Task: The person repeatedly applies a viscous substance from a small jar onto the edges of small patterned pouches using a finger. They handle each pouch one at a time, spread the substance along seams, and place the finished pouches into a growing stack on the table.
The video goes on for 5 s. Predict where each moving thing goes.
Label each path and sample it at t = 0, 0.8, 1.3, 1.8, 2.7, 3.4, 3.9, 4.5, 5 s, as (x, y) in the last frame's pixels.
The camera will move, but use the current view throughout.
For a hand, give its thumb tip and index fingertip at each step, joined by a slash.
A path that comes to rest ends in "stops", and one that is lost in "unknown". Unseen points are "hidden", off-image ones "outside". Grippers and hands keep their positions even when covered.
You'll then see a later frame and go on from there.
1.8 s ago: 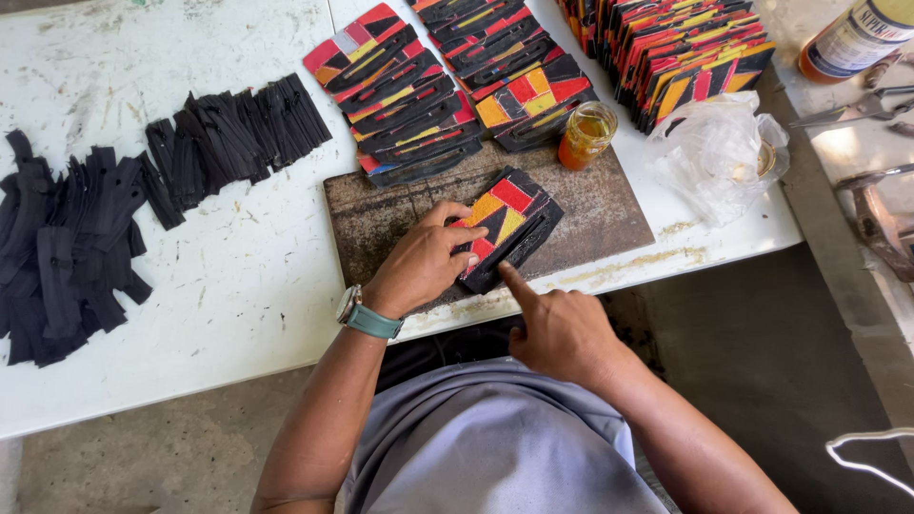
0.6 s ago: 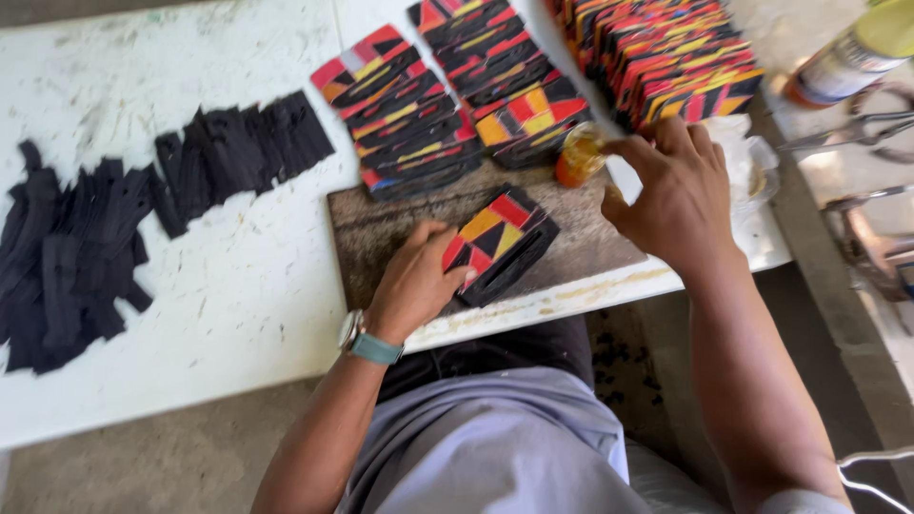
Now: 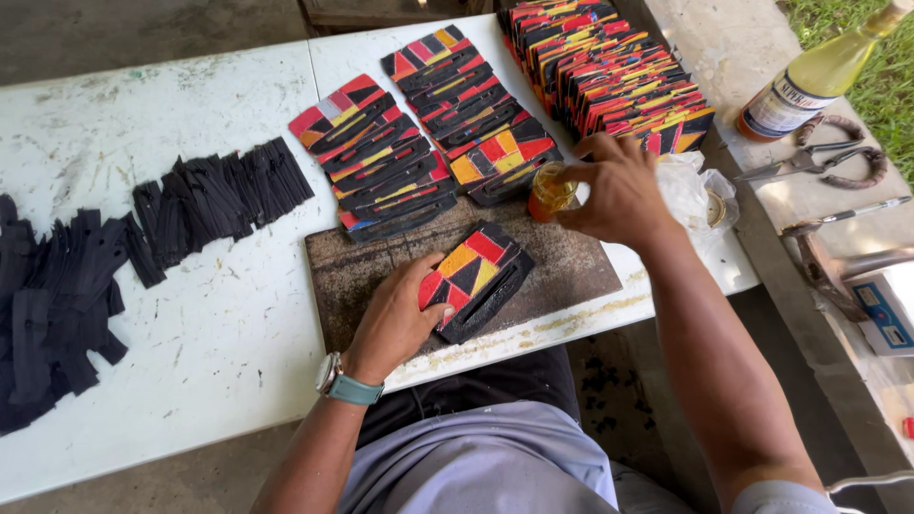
left hand: (449, 307)/(438, 257) (453, 312)/(450, 277) stops
right hand: (556, 224)/(552, 183) (513, 344)/(512, 249) (503, 374)/(474, 287) (492, 352)/(464, 314) (523, 324)/(498, 287) (560, 206)/(551, 184) (547, 282)/(518, 255) (512, 368)/(475, 308) (518, 336)/(500, 279)

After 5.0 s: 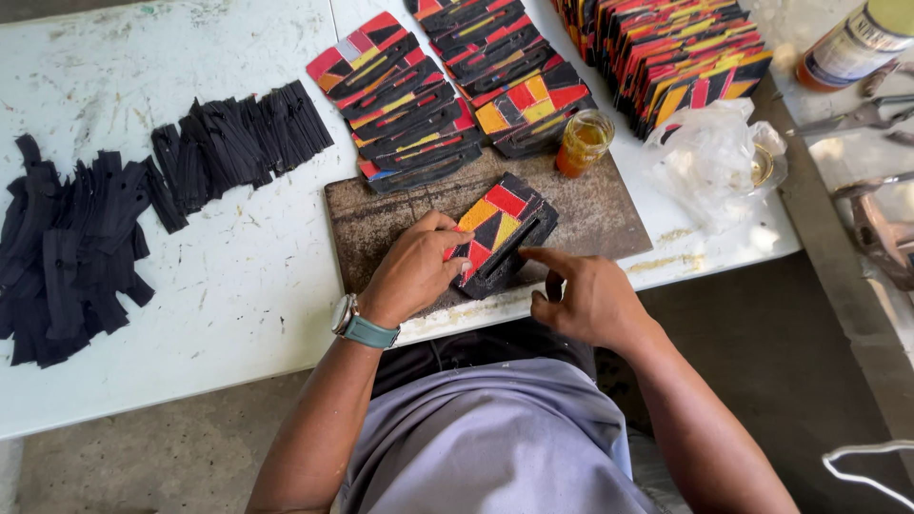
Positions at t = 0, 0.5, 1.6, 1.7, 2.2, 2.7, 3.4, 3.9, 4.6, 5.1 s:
red, yellow and black patchwork pouch: (498, 231) (497, 230) (537, 65) (534, 60) (521, 86) stops
left hand: (469, 265)/(472, 231) (467, 267)/(470, 234) (503, 70)/(498, 47) (504, 66)/(499, 46) (481, 102)/(460, 67) (462, 240)/(469, 217) (468, 263)/(484, 239) stops
right hand: (541, 296)/(526, 238) (519, 312)/(495, 249) (615, 211)/(624, 172) (614, 176)/(629, 131) (580, 172)/(591, 130) (612, 223)/(605, 158) (549, 315)/(527, 241) (535, 314)/(516, 251) (589, 173)/(584, 128) (561, 309)/(543, 215)

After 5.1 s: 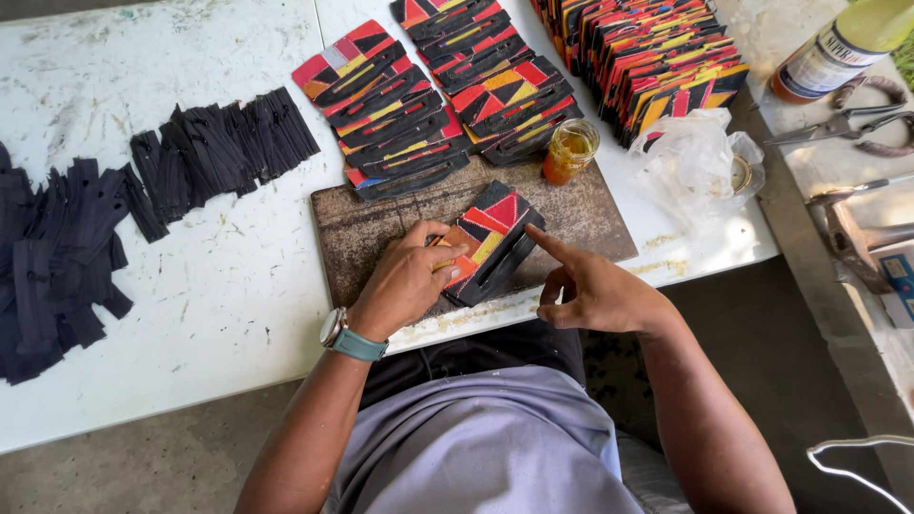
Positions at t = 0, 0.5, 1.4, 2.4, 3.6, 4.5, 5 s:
left hand: (453, 272)/(468, 247) (448, 274)/(466, 248) (452, 273)/(465, 248) (455, 273)/(441, 241) (458, 271)/(461, 241) stops
right hand: (550, 315)/(532, 222) (516, 355)/(487, 284) (560, 253)/(536, 220) (575, 183)/(567, 142) (568, 320)/(549, 213) (523, 329)/(500, 252) (594, 178)/(589, 153)

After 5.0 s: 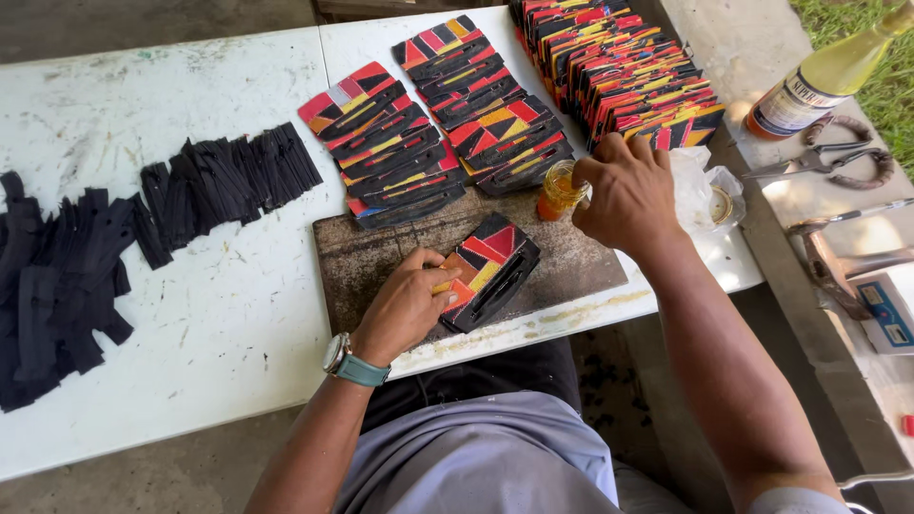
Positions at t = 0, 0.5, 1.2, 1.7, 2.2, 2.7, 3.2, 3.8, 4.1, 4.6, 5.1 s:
red, orange and brown patchwork pouch: (483, 270) (486, 268) (488, 268) (489, 266) (488, 268) (485, 269) (466, 217) (497, 97) (495, 107) stops
left hand: (454, 292)/(459, 266) (454, 295)/(459, 268) (454, 296)/(462, 268) (453, 297)/(463, 269) (454, 298)/(460, 269) (457, 295)/(462, 267) (419, 233)/(414, 216) (470, 90)/(463, 78) (467, 79)/(446, 51) (455, 234)/(446, 205) (456, 293)/(463, 273)
right hand: (589, 206)/(583, 182) (571, 248)/(569, 193) (511, 351)/(480, 298) (524, 342)/(503, 293) (517, 339)/(488, 299) (544, 297)/(528, 252) (581, 280)/(580, 242) (586, 205)/(593, 161) (572, 197)/(576, 160) (587, 217)/(583, 157) (576, 272)/(574, 218)

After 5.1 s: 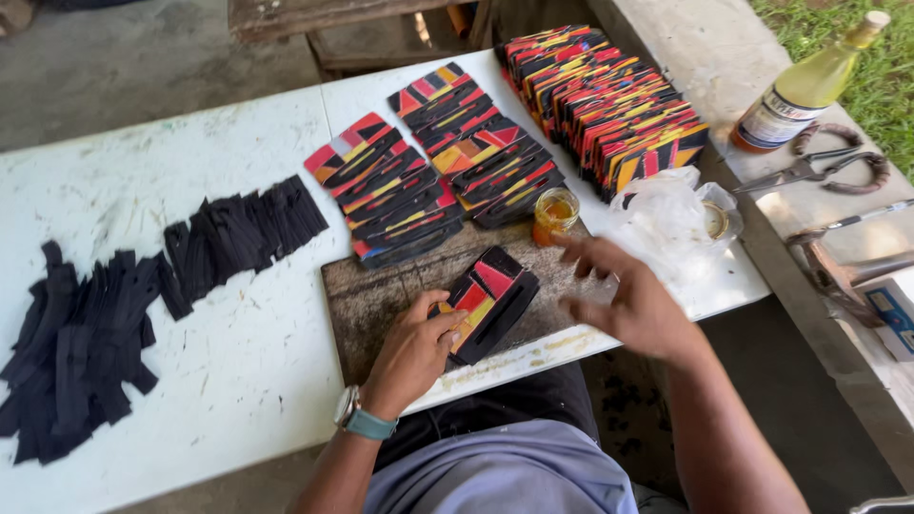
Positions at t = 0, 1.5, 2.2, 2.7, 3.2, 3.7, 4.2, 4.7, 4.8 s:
left hand: (454, 332)/(460, 312) (452, 339)/(463, 314) (448, 339)/(463, 314) (450, 335)/(461, 311) (456, 331)/(436, 299) (460, 334)/(453, 297) stops
right hand: (564, 307)/(557, 256) (504, 374)/(476, 326) (543, 317)/(521, 275) (557, 288)/(542, 278) (571, 234)/(560, 216) (563, 306)/(525, 282) (546, 346)/(525, 288) (528, 334)/(508, 304) (552, 268)/(549, 228)

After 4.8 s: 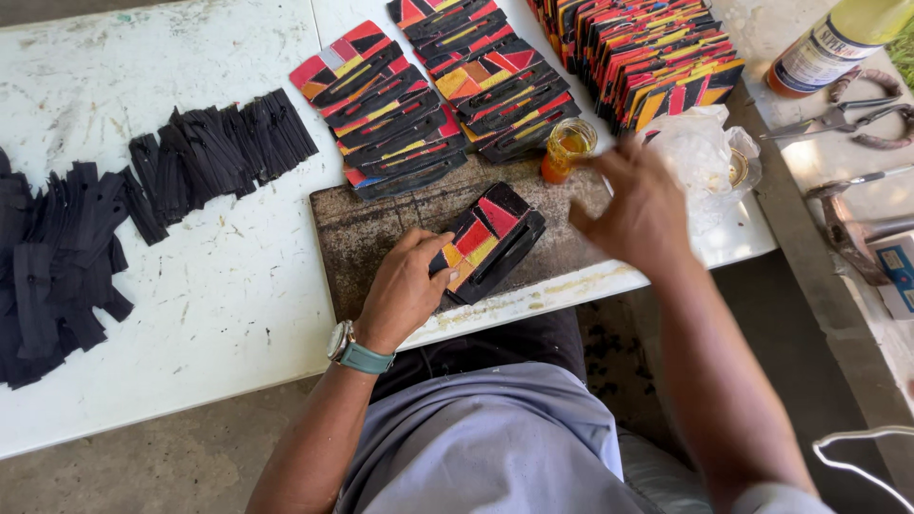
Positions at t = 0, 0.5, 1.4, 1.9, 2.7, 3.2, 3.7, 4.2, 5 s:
right hand: (564, 208)/(565, 163) (558, 189)/(565, 150) (547, 305)/(532, 233) (509, 353)/(484, 273) (502, 325)/(471, 282) (523, 308)/(495, 275) (532, 298)/(504, 256) (537, 272)/(521, 229) (512, 315)/(482, 287)

